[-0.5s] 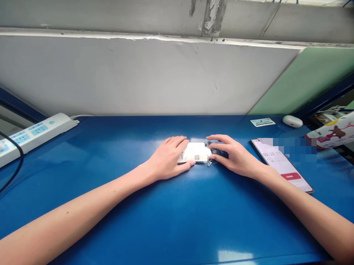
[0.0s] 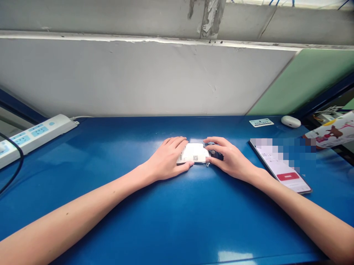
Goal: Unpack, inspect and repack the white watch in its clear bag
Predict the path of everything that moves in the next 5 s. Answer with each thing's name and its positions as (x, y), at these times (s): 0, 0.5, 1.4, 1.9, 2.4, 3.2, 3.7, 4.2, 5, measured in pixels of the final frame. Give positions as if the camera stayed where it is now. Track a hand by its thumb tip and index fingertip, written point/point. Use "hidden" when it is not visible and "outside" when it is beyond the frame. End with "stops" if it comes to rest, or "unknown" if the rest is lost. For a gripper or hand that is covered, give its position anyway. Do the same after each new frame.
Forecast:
white wristwatch: hidden hidden (214, 154) (213, 144) (234, 124) (220, 144) (212, 124) (205, 127) (197, 127)
clear plastic bag with white card and round tag: (194, 153) (195, 153) (194, 154) (195, 153) (196, 153) (185, 147) stops
left hand: (191, 163)/(190, 145) (191, 162)/(189, 145) (192, 164)/(190, 147) (190, 163)/(189, 147) (191, 163)/(190, 144) (195, 149)/(201, 145) (213, 154)/(218, 160) (215, 150)/(219, 151) (206, 147)/(213, 157)
right hand: (207, 158)/(203, 153) (214, 158)/(209, 149) (208, 161)/(203, 152) (215, 146)/(210, 143) (237, 128)/(232, 120) (209, 147)/(211, 137) (201, 115)/(195, 131) (210, 105)/(185, 127) (203, 109)/(179, 118)

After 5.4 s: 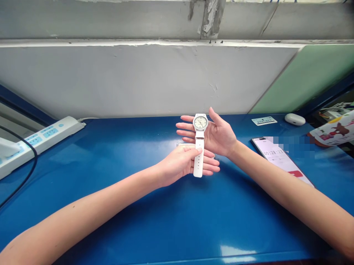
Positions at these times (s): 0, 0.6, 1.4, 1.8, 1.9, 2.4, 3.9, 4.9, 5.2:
white wristwatch: (200, 127) (199, 130) (197, 126) (200, 125) (201, 125) (198, 130) (196, 134) (200, 136) (200, 136)
left hand: (208, 147)/(214, 157) (208, 150)/(216, 159) (202, 144)/(210, 151) (205, 146)/(212, 152) (207, 148)/(213, 155) (211, 155)/(217, 159) (206, 143)/(209, 147) (212, 148)/(214, 158) (212, 149)/(214, 157)
right hand: (209, 107)/(183, 119) (209, 107)/(183, 122) (200, 116)/(185, 119) (196, 117)/(188, 120) (194, 121)/(186, 121) (195, 125)/(182, 124) (193, 124)/(185, 127) (205, 105)/(182, 120) (203, 106)/(182, 125)

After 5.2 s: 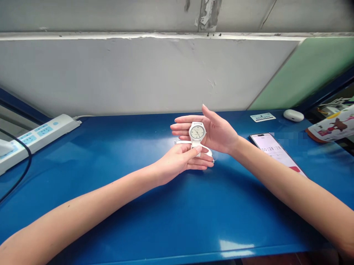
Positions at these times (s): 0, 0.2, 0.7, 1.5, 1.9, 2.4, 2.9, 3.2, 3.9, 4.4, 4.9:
white wristwatch: (197, 133) (197, 131) (192, 123) (205, 145) (210, 144) (213, 141) (210, 141) (210, 144) hidden hidden hidden
clear plastic bag with white card and round tag: (204, 149) (204, 149) (204, 149) (204, 149) (196, 151) (195, 150) (194, 148) stops
left hand: (210, 146)/(211, 154) (205, 143)/(209, 151) (198, 136)/(199, 142) (195, 152)/(197, 148) (197, 161)/(197, 144) (195, 160)/(196, 142) (193, 157)/(195, 140) (194, 157)/(195, 141) (193, 156)/(193, 140) (194, 158)/(193, 139) (194, 159)/(193, 139)
right hand: (200, 102)/(178, 122) (202, 102)/(180, 120) (197, 112)/(188, 116) (209, 145)/(207, 142) (215, 140)/(214, 141) (220, 136)/(220, 138) (216, 139)/(216, 140) (209, 145)/(209, 141) (213, 146)/(207, 143) (207, 159)/(198, 141) (214, 142)/(209, 140)

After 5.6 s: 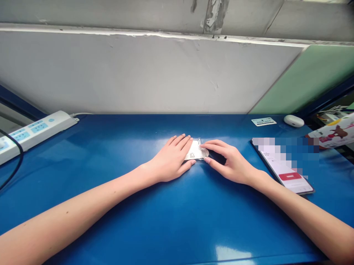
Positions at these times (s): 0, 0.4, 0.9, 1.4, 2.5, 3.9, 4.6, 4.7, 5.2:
white wristwatch: hidden hidden hidden hidden hidden (209, 150) (202, 152) stops
clear plastic bag with white card and round tag: (194, 150) (195, 150) (194, 150) (195, 151) (193, 152) (206, 150) (201, 158) stops
left hand: (195, 162)/(194, 141) (195, 162)/(195, 142) (195, 162)/(195, 142) (195, 162)/(194, 142) (194, 161)/(193, 142) (192, 158)/(199, 149) (193, 154)/(193, 153) (191, 151)/(192, 153) (185, 145)/(185, 152)
right hand: (207, 160)/(200, 148) (206, 159)/(200, 148) (205, 157)/(197, 148) (205, 159)/(196, 150) (197, 162)/(191, 150) (223, 144)/(224, 146) (212, 141)/(209, 138) (212, 142)/(209, 141) (213, 146)/(210, 136)

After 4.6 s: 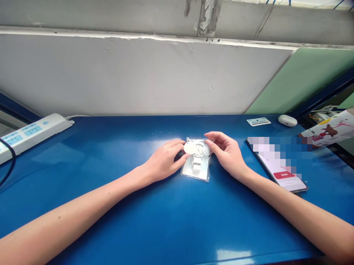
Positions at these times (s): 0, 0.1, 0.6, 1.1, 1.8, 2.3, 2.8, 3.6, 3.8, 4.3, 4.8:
clear plastic bag with white card and round tag: (197, 159) (197, 159) (197, 161) (199, 160) (197, 156) (198, 156) (197, 155) (194, 154) stops
left hand: (189, 155)/(189, 153) (187, 152)/(188, 154) (181, 146)/(181, 153) (192, 166)/(191, 142) (194, 173)/(190, 141) (194, 173)/(191, 141) (190, 163)/(190, 140) (189, 166)/(190, 144) stops
right hand: (207, 141)/(205, 139) (207, 143)/(205, 141) (208, 146)/(206, 137) (202, 157)/(196, 144) (204, 172)/(200, 138) (205, 172)/(201, 137) (207, 162)/(202, 140) stops

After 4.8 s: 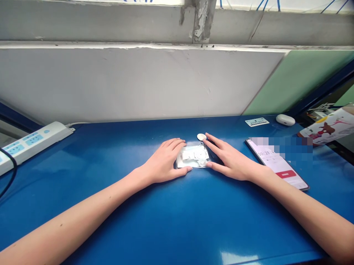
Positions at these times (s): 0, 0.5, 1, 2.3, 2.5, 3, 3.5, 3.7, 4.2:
left hand: (191, 169)/(188, 146) (191, 169)/(189, 146) (190, 168)/(187, 145) (188, 166)/(189, 142) (187, 167)/(184, 130) (190, 172)/(189, 148) stops
right hand: (208, 165)/(202, 141) (207, 165)/(203, 140) (209, 162)/(202, 142) (212, 150)/(212, 151) (212, 150)/(211, 151) (209, 165)/(202, 144) (208, 166)/(202, 144) (207, 165)/(202, 144) (206, 160)/(199, 147)

